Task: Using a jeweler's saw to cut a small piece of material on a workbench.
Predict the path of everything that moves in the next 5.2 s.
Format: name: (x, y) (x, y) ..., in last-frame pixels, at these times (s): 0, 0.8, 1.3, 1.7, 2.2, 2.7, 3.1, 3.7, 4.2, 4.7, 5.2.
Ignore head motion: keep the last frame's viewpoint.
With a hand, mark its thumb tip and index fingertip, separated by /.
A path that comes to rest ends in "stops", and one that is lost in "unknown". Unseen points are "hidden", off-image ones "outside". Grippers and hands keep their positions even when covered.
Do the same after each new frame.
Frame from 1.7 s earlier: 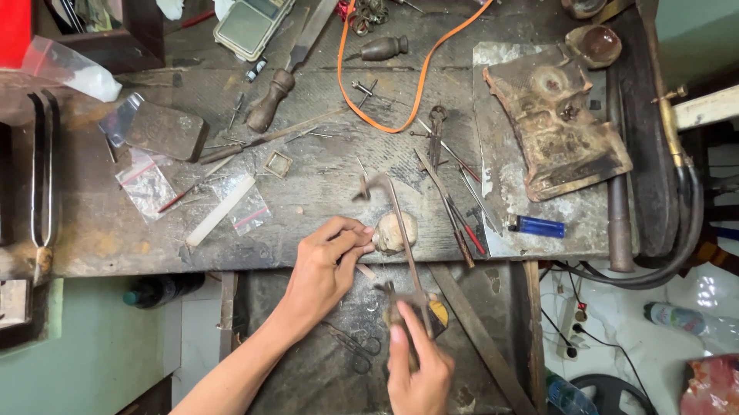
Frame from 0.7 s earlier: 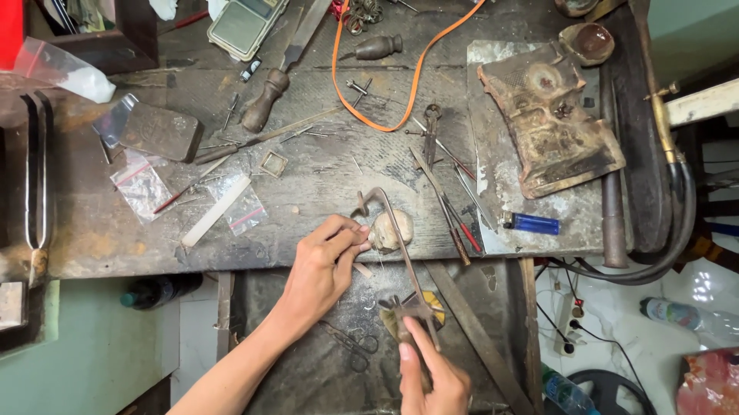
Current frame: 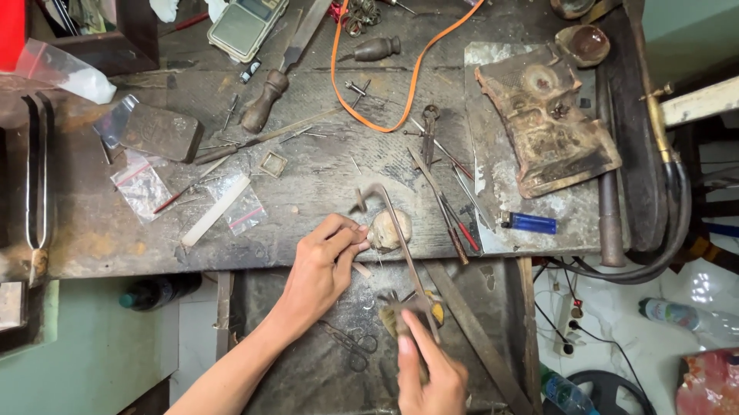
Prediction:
left hand: (361, 241)/(361, 249) (363, 239)/(359, 247) (364, 237)/(363, 232) (363, 239)/(364, 239) (363, 237)/(359, 245) (363, 238)/(362, 241) (362, 239)/(362, 242) (363, 238)/(361, 244) (363, 236)/(358, 246) (363, 237)/(360, 247) (362, 237)/(363, 240)
right hand: (405, 342)/(404, 313) (394, 333)/(396, 301) (398, 343)/(402, 314) (400, 347)/(401, 318) (391, 322)/(392, 291) (395, 344)/(399, 317) (392, 341)/(395, 313) (392, 339)/(397, 310) (392, 328)/(396, 298) (393, 347)/(398, 319) (396, 348)/(400, 321)

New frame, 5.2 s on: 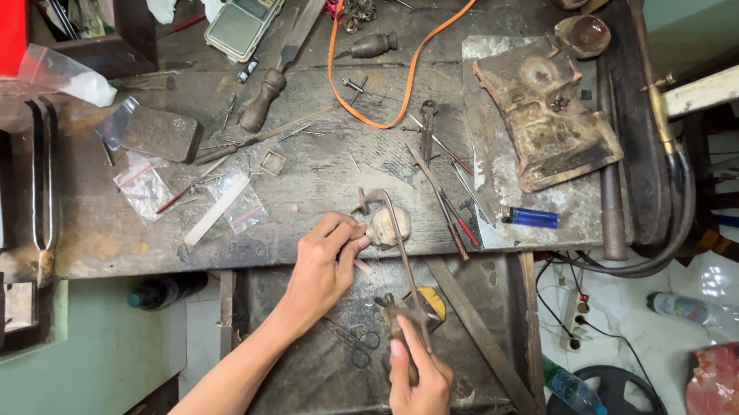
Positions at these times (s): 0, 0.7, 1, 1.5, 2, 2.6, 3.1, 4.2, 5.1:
jeweler's saw with wooden handle: (406, 264) (408, 261) (407, 257) (403, 255) (404, 246) (408, 261) (402, 248) (403, 260) (402, 261)
right hand: (396, 346)/(401, 319) (396, 341)/(399, 317) (394, 338)/(400, 311) (392, 337)/(399, 309) (393, 325)/(398, 296) (398, 343)/(402, 316) (391, 327)/(396, 298) (392, 341)/(398, 313) (389, 340)/(394, 312)

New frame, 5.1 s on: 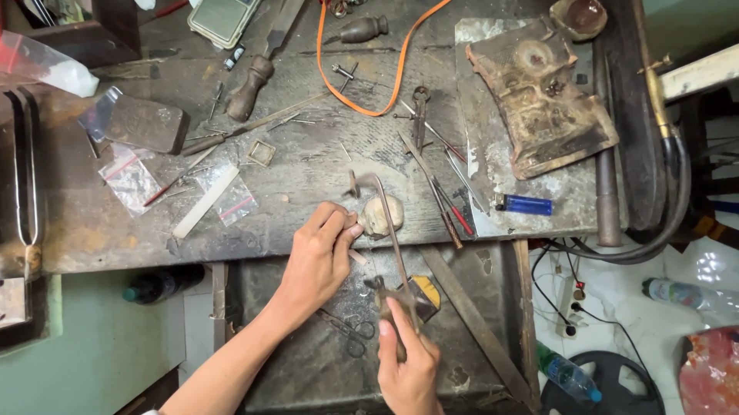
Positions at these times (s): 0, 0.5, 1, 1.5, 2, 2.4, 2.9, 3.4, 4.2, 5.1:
jeweler's saw with wooden handle: (396, 250) (468, 243) (474, 245) (470, 244) (473, 244) (477, 244) (478, 245) (458, 246) (388, 267) (433, 251)
small silver ring: (359, 221) (358, 220) (354, 218) (355, 215) (353, 217) (342, 220) stops
white wax stick: (207, 202) (207, 202) (207, 202) (207, 202) (207, 202) (207, 202) (207, 202) (210, 186) (331, 269) (208, 194)
left hand: (354, 225)/(349, 235) (353, 229)/(352, 213) (348, 222)/(350, 200) (351, 225)/(344, 196) (348, 227)/(344, 198) (332, 245)/(352, 223) (356, 260)/(361, 237) (204, 197)/(201, 186) (322, 263)/(346, 248) (349, 234)/(349, 206)
right hand: (383, 329)/(389, 301) (427, 317)/(438, 296) (429, 316)/(441, 295) (426, 316)/(439, 294) (430, 317)/(443, 295) (432, 317)/(445, 297) (432, 320)/(446, 298) (421, 325)/(433, 302) (392, 335)/(395, 316) (411, 327)/(420, 307)

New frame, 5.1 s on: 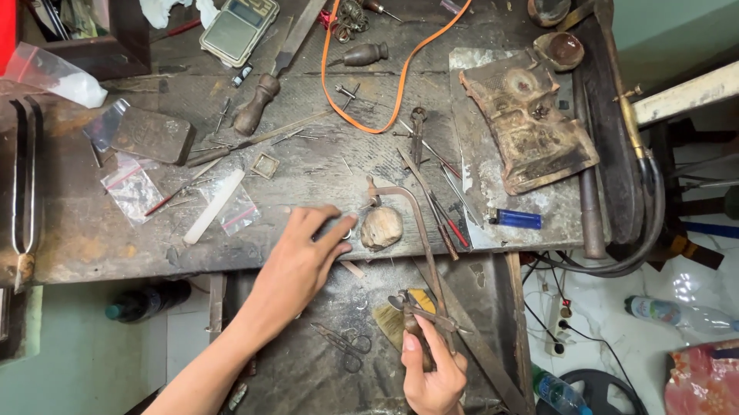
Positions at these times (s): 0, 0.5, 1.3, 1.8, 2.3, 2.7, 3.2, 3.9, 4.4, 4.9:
jeweler's saw with wooden handle: (430, 263) (437, 262) (400, 233) (396, 237) (399, 253) (399, 247) (402, 251) (396, 238) (401, 250) (400, 262)
small silver ring: (345, 233) (359, 234) stops
left hand: (351, 245)/(351, 217) (373, 243)/(354, 240) (355, 238)/(360, 233) (353, 236)/(359, 235) (350, 235)/(357, 240) (350, 236)/(354, 244) (355, 235)/(355, 242) (356, 236)/(354, 244) (356, 235)/(359, 236) (355, 235)/(355, 239)
right hand: (410, 338)/(418, 319) (410, 336)/(420, 315) (388, 306)/(389, 280) (382, 313)/(385, 285) (385, 332)/(391, 304) (389, 326)/(391, 297) (391, 333)/(394, 301) (385, 316)/(386, 285) (387, 329)/(391, 299) (393, 341)/(396, 315)

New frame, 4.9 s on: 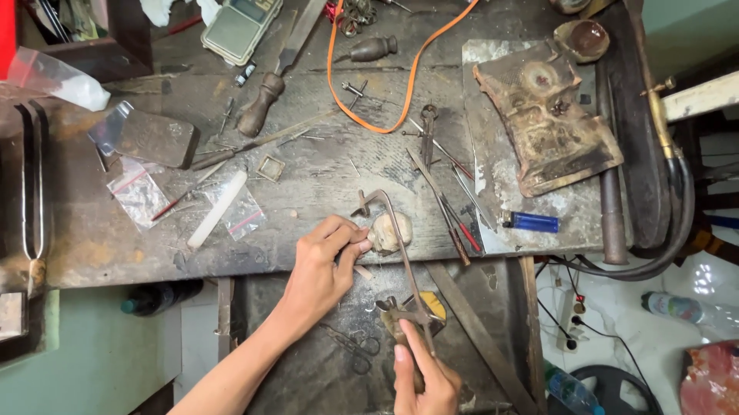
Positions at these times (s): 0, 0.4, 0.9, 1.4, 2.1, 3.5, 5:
jeweler's saw with wooden handle: (409, 267) (409, 263) (412, 273) (404, 249) (403, 254) stops
right hand: (402, 349)/(404, 322) (398, 344)/(402, 316) (398, 357)/(403, 329) (393, 329)/(397, 299) (390, 338)/(394, 308) (394, 336)/(399, 307) (396, 342)/(400, 309)

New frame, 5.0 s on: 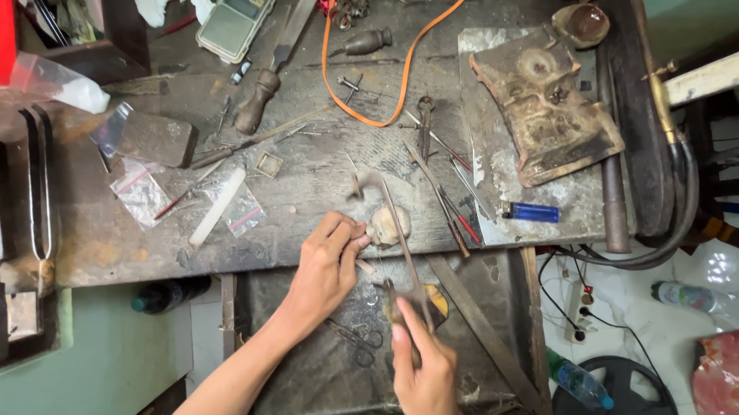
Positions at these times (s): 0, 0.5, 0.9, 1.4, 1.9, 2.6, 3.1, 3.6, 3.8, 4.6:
jeweler's saw with wooden handle: (405, 250) (406, 247) (405, 245) (408, 260) (404, 262) (407, 265) (456, 251) (480, 254) stops
left hand: (362, 236)/(359, 245) (363, 234)/(357, 247) (363, 234)/(356, 249) (363, 234)/(355, 247) (362, 236)/(356, 247) (362, 235)/(354, 246) (363, 236)/(359, 235) (359, 236)/(362, 230) (357, 237)/(362, 228) (365, 242)/(366, 219)
right hand: (397, 334)/(400, 302) (395, 328)/(400, 297) (390, 325)/(396, 295) (395, 341)/(402, 313) (391, 345)/(396, 317) (393, 346)/(398, 320) (430, 329)/(437, 308) (440, 327)/(451, 306) stops

